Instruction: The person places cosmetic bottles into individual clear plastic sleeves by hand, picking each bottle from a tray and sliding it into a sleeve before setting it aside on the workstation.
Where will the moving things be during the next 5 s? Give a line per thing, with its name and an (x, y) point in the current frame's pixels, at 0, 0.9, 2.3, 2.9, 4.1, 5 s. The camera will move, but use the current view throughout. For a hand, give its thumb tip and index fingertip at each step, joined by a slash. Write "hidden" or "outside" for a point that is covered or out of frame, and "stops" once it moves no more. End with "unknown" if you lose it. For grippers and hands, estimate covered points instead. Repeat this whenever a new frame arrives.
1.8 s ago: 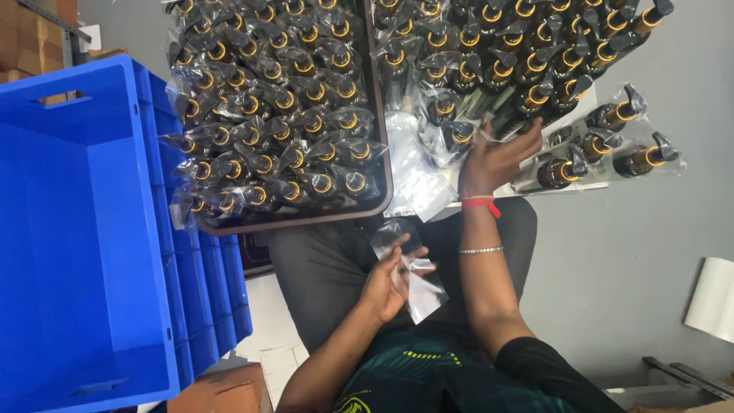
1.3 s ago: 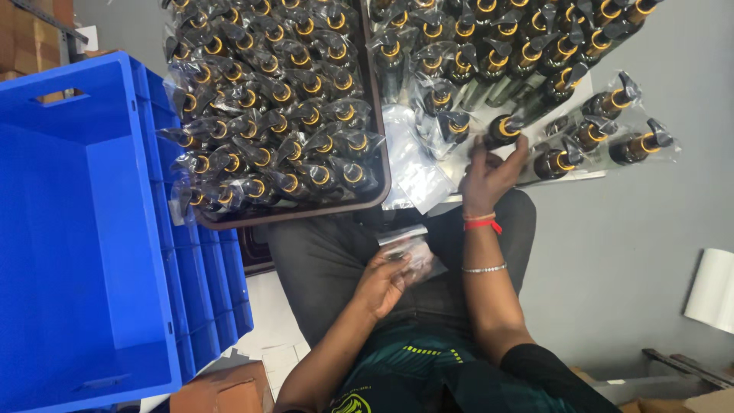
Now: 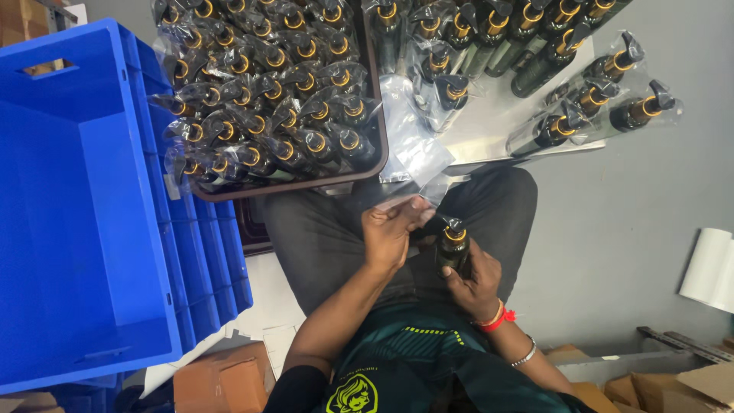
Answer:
dark pump bottle: (454, 249) (448, 225) (444, 203) (444, 222) (440, 234) (438, 235)
clear plastic sleeve: (415, 197) (418, 182) (408, 173) (444, 186) (431, 217) (445, 226)
left hand: (416, 202)/(418, 199) (404, 182)/(415, 175) (399, 160)/(412, 166) (426, 185)/(430, 182) (454, 263)/(454, 235) (435, 267)/(431, 239)
right hand: (443, 265)/(460, 235) (443, 243)/(455, 213) (442, 220)/(454, 188) (437, 238)/(452, 205) (496, 270)/(472, 222) (472, 237)/(492, 204)

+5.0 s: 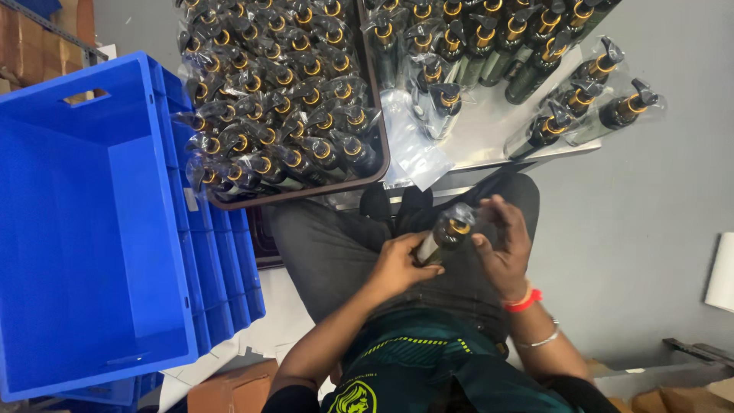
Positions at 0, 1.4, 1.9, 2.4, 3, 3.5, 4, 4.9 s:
left hand: (441, 269)/(436, 243) (409, 239)/(399, 216) stops

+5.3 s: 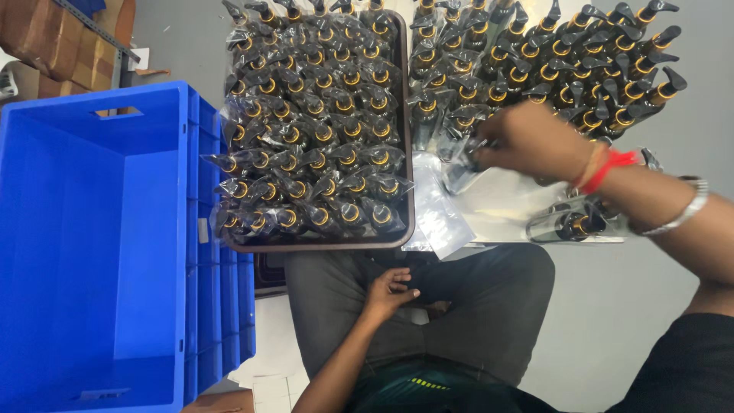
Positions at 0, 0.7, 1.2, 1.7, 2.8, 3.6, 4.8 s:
left hand: (417, 293)/(407, 270) (416, 293)/(407, 270) (416, 293)/(407, 271) (415, 294)/(407, 270) (437, 263)/(442, 258) (433, 252)/(433, 251) (425, 249)/(446, 259)

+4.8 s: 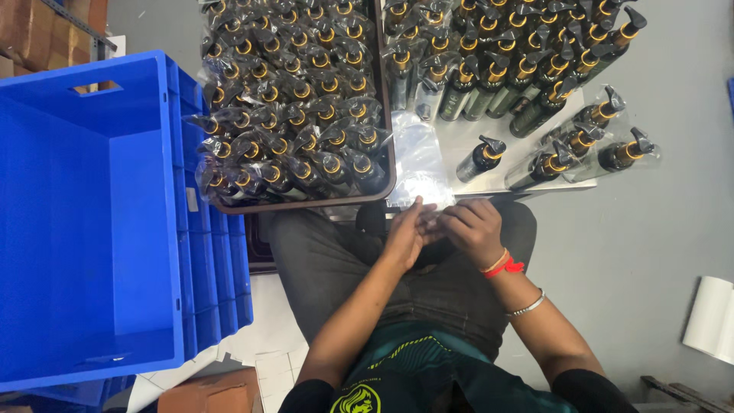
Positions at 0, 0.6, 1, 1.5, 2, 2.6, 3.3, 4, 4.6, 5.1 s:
dark pump bottle: (478, 161) (478, 161) (478, 161) (478, 161) (490, 229) (465, 270) (465, 270) (464, 271) stops
clear plastic sleeve: (434, 211) (449, 219) (448, 227) (429, 266) (431, 248) (423, 223) (424, 220) (424, 218) (425, 221) (442, 229)
left hand: (411, 201)/(432, 211) (414, 192)/(422, 198) (431, 208)/(430, 192) (421, 271)/(414, 234) (426, 255)/(417, 225) (423, 225)/(420, 217) (429, 227)/(426, 216) (430, 231)/(422, 210) (426, 226)/(427, 222) (439, 241)/(437, 227)
right hand: (443, 223)/(444, 217) (455, 229)/(464, 230) (451, 239)/(455, 237) (457, 178)/(501, 155) (465, 236)/(488, 216) (444, 284)/(467, 259) (445, 283)/(471, 259) (444, 284)/(470, 260) stops

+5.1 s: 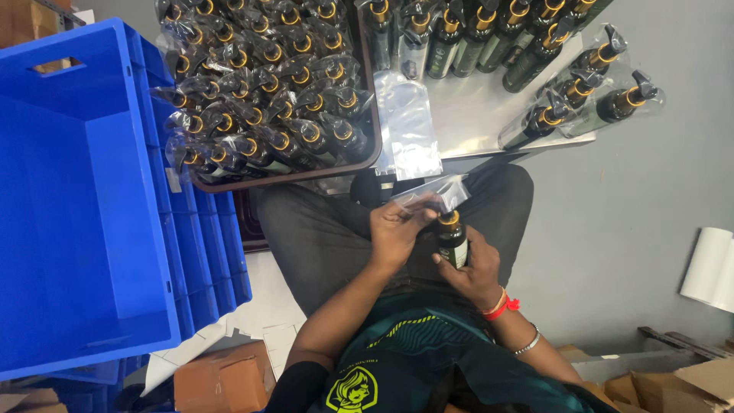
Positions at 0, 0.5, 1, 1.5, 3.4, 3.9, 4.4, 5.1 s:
dark pump bottle: (452, 239) (455, 239) (441, 231) (432, 224) hidden hidden hidden hidden
left hand: (431, 210)/(428, 195) (437, 243)/(443, 214) (439, 248)/(445, 214) (430, 233)/(433, 223) (406, 233)/(397, 210) stops
right hand: (436, 251)/(459, 226) (438, 258)/(454, 226) (430, 271)/(461, 216) (434, 277)/(461, 230) unknown

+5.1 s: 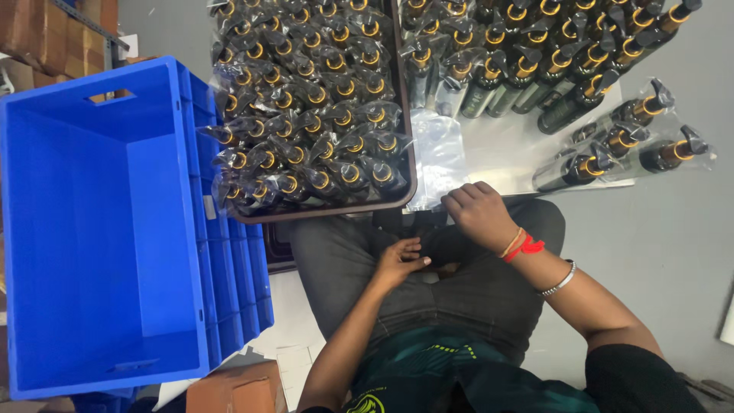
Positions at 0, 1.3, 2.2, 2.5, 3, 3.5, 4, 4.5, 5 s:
clear plastic sleeve: hidden (461, 194) (528, 225) (512, 229) (522, 232) (458, 241) (427, 246) (436, 270) (439, 272)
left hand: (427, 261)/(419, 239) (441, 176)/(449, 175) (438, 175)/(437, 172) (463, 186)/(444, 161) (468, 190)/(452, 162) (453, 251)/(467, 249) (436, 273)/(446, 266) (439, 281)/(443, 274) (438, 280)/(446, 273)
right hand: (456, 209)/(448, 199) (471, 196)/(470, 192) (580, 212)/(593, 215) (543, 226)/(548, 213) (572, 234)/(575, 227) (457, 296)/(448, 286) (539, 68)/(553, 65) (559, 9)/(569, 22) outside

